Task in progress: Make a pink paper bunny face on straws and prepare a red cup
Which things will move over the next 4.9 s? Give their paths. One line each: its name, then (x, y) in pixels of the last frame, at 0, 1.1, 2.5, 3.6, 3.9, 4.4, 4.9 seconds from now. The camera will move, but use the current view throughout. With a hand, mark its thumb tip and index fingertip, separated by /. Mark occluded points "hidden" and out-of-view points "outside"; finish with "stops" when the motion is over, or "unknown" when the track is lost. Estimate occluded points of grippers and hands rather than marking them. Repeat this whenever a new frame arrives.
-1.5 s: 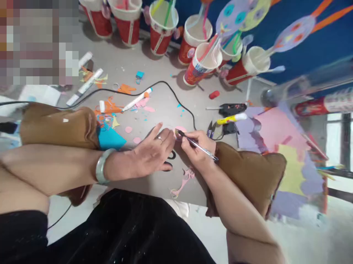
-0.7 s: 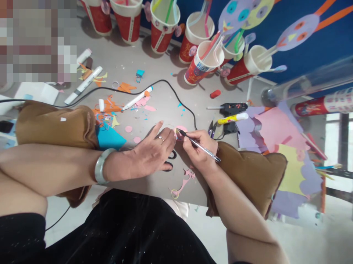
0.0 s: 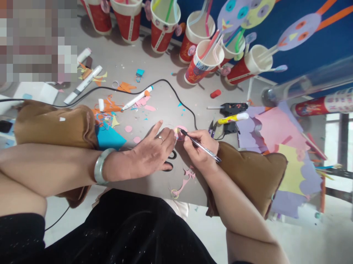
black and clear ballpoint pen: (200, 145) (201, 146) (208, 146) stops
right hand: (185, 136)/(186, 135) (186, 137)/(188, 136) (191, 136)/(194, 138) (192, 137)/(194, 138) (193, 137)/(195, 140) (190, 137)/(193, 139) (193, 137)/(196, 138)

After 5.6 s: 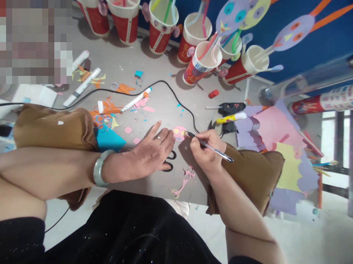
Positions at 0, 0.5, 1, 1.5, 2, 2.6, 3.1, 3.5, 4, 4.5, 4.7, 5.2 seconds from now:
black and clear ballpoint pen: (209, 147) (209, 147) (210, 147) (209, 147) (210, 147) (210, 148) (212, 148) (216, 152) (209, 154) (205, 150) stops

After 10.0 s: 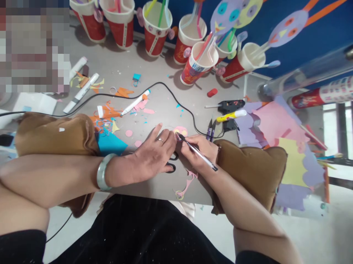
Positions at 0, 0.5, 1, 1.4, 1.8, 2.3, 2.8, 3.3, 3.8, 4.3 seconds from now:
black and clear ballpoint pen: (197, 152) (196, 151) (196, 150) (197, 151) (198, 151) (206, 152) (205, 152) (205, 152) (206, 153) (207, 156)
right hand: (183, 141)/(184, 141) (182, 141)/(183, 142) (183, 140)/(184, 142) (183, 140)/(185, 142) (185, 141)/(186, 143) (193, 141)/(194, 143) (191, 140)/(192, 143) (192, 140)/(193, 143) (193, 141)/(194, 145) (191, 143)/(193, 144)

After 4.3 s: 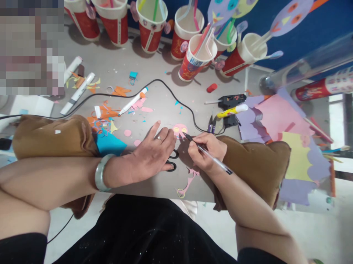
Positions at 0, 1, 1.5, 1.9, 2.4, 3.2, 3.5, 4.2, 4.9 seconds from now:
black and clear ballpoint pen: (208, 153) (199, 150) (199, 150) (199, 149) (198, 149) (199, 149) (198, 149) (199, 149) (205, 147)
right hand: (191, 141)/(192, 142) (185, 141)/(186, 140) (186, 141)/(186, 140) (185, 141)/(185, 140) (185, 142)/(185, 140) (185, 140)/(186, 140) (186, 140)/(185, 140) (185, 140)/(185, 140) (187, 138)/(189, 138)

